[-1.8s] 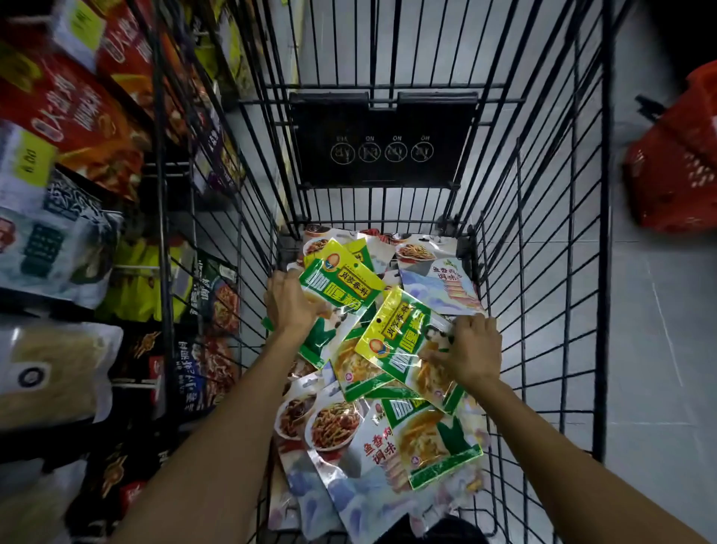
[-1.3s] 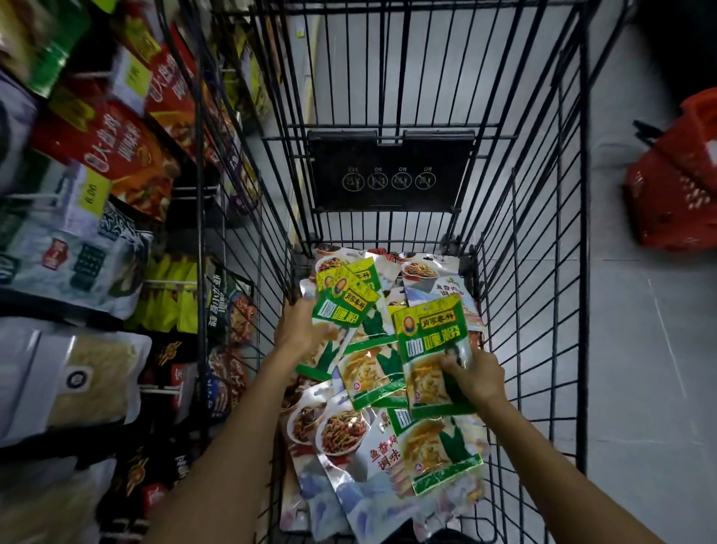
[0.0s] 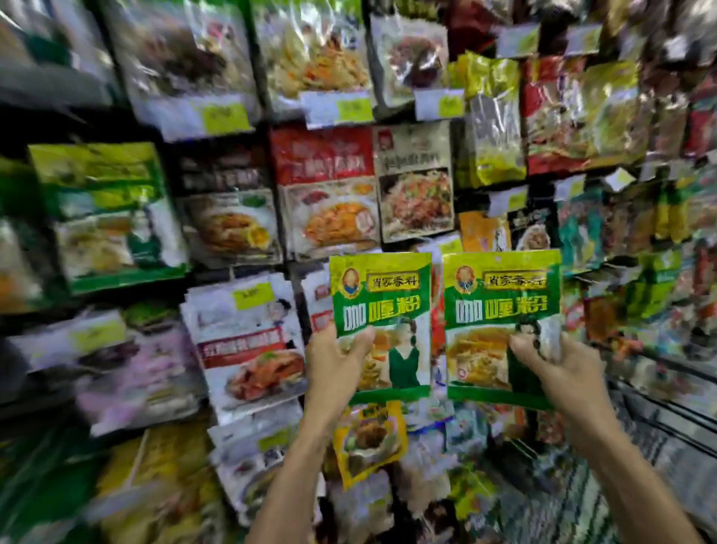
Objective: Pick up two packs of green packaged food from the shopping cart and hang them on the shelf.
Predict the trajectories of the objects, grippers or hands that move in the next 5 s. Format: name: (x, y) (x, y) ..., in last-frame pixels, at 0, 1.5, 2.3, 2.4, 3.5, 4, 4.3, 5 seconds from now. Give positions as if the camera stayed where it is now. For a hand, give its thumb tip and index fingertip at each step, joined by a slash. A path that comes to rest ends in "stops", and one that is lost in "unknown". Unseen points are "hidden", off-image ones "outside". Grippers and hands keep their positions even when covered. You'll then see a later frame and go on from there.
green curry powder packet: (502, 328) (28, 203) outside outside outside hidden hidden hidden
green curry powder packet: (381, 325) outside (148, 230) (176, 243) (173, 243) (114, 223) (109, 218) (126, 220)
left hand: (372, 326)/(372, 330) outside (106, 203)/(101, 237) (62, 165)/(81, 188) (3, 82)/outside (10, 129)/(1, 60) outside (28, 130)/(34, 86)
right hand: (510, 337)/(522, 354) (131, 220)/(135, 223) (174, 231)/(173, 243) (197, 243)/(192, 245) (187, 232)/(189, 251) (130, 211)/(133, 232) (130, 211)/(132, 232) (183, 224)/(194, 221)

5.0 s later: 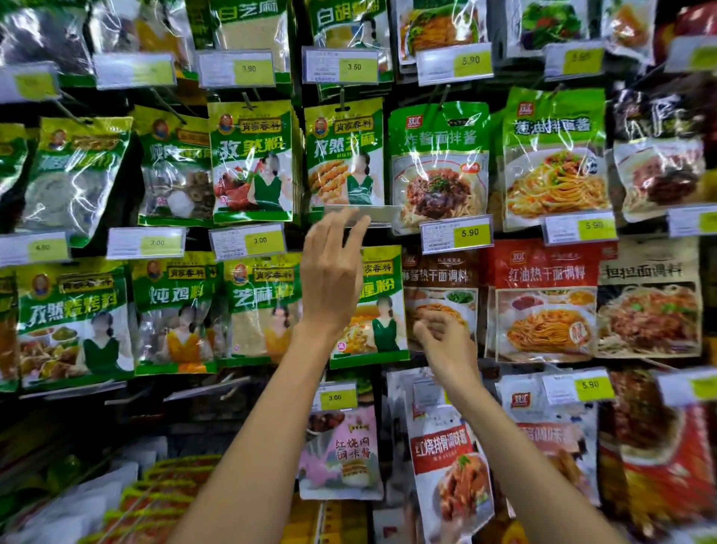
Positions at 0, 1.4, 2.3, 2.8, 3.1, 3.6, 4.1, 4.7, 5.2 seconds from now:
green curry powder packet: hidden outside outside outside outside outside outside (428, 362) (362, 303)
green curry powder packet: hidden outside outside outside outside outside outside (316, 398) (250, 328)
green curry powder packet: hidden outside outside outside outside outside outside (409, 423) hidden
left hand: (347, 246)/(360, 220) outside outside outside outside outside outside/(558, 542) (311, 413)/(299, 397) (245, 339)/(238, 327)

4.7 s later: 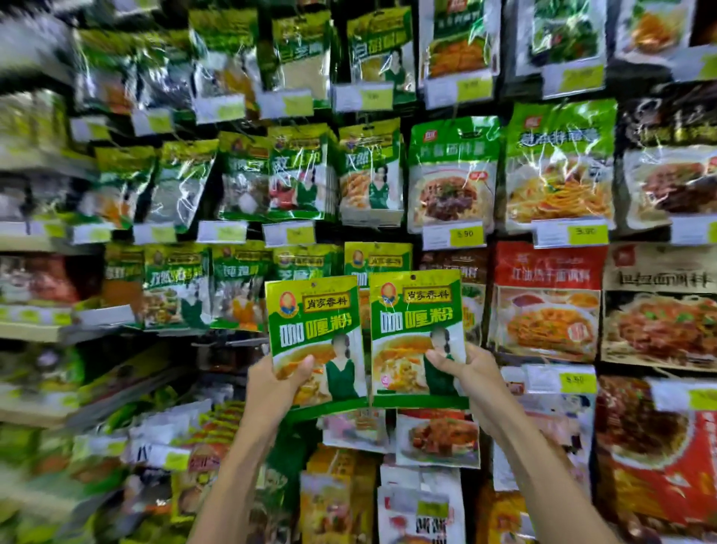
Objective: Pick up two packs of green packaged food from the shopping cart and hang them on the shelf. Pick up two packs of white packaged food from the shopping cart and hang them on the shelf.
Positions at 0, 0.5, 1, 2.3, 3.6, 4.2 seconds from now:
green curry powder packet: (418, 339) (377, 289) (382, 293) hidden hidden hidden
green curry powder packet: (317, 347) (279, 296) (280, 301) (367, 290) (361, 290) (361, 290)
left hand: (313, 357)/(308, 347) (279, 304)/(275, 296) (279, 309)/(276, 294) (304, 235)/(296, 213) (298, 244)/(295, 222) outside
right hand: (424, 351)/(427, 344) (379, 292)/(380, 295) (379, 296)/(387, 304) (386, 290)/(384, 295) (400, 304)/(411, 305) outside

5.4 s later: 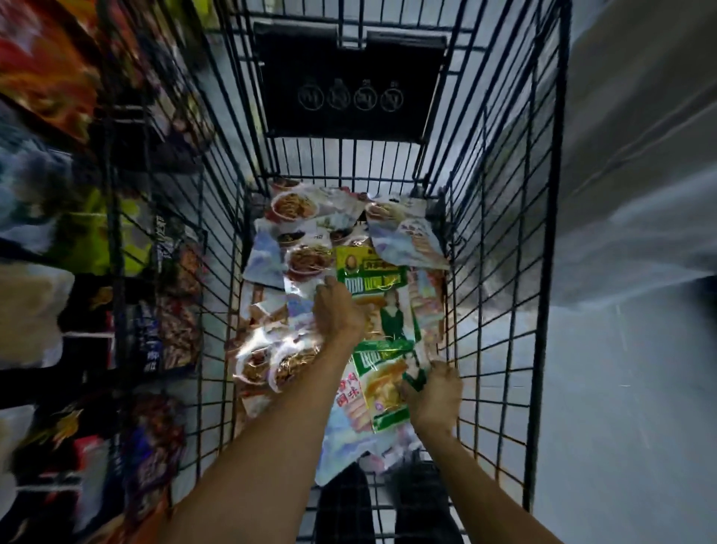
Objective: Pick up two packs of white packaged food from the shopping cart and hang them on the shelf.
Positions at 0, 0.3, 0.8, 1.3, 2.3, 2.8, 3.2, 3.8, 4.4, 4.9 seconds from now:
green curry powder packet: hidden (389, 384) (376, 358) hidden hidden hidden hidden hidden hidden hidden
green curry powder packet: (376, 294) (359, 307) (189, 371) hidden hidden hidden hidden hidden hidden hidden
left hand: (373, 305)/(333, 284) (356, 315)/(335, 300) (208, 368)/(184, 352) unknown
right hand: (399, 379)/(429, 368) (389, 387)/(415, 384) (382, 378)/(400, 376) unknown

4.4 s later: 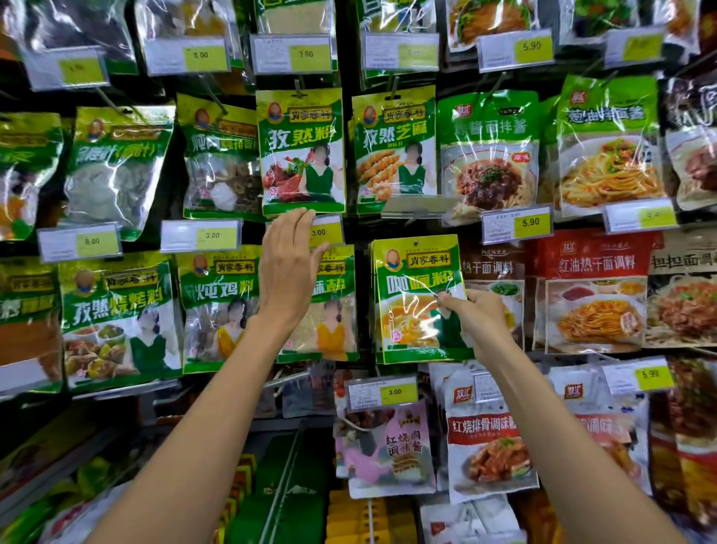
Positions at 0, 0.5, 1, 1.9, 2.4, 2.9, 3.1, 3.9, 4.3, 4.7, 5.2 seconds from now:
left hand: (325, 244)/(305, 214) (325, 242)/(305, 213) (324, 243)/(306, 213) (377, 294)/(375, 272) outside outside outside outside outside outside outside
right hand: (437, 292)/(436, 300) (433, 284)/(453, 304) (413, 303)/(432, 316) (469, 330)/(484, 321) outside unknown

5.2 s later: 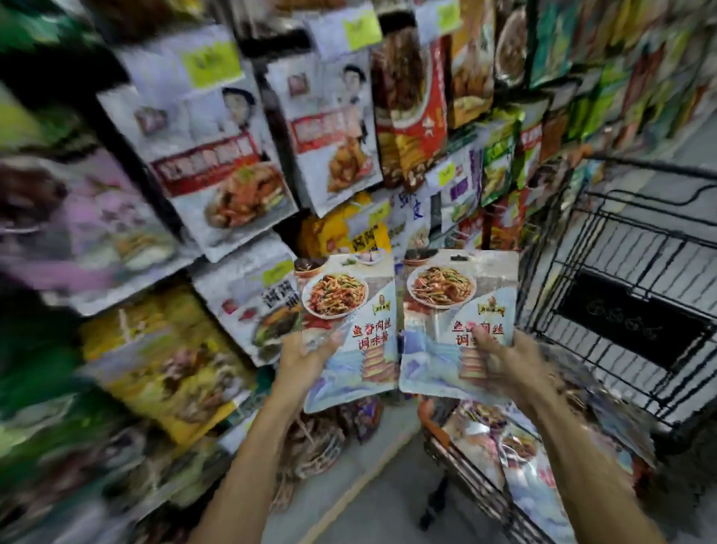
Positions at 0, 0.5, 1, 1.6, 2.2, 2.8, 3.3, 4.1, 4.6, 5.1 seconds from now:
white and blue sauce pouch: (457, 323) (144, 419) outside outside outside hidden hidden hidden hidden hidden
white and blue sauce pouch: (350, 330) outside outside outside outside outside outside outside outside outside
left hand: (344, 329)/(320, 354) outside outside outside outside outside outside unknown
right hand: (471, 329)/(470, 336) (147, 426)/(173, 415) outside outside outside outside outside outside outside outside/(2, 309)

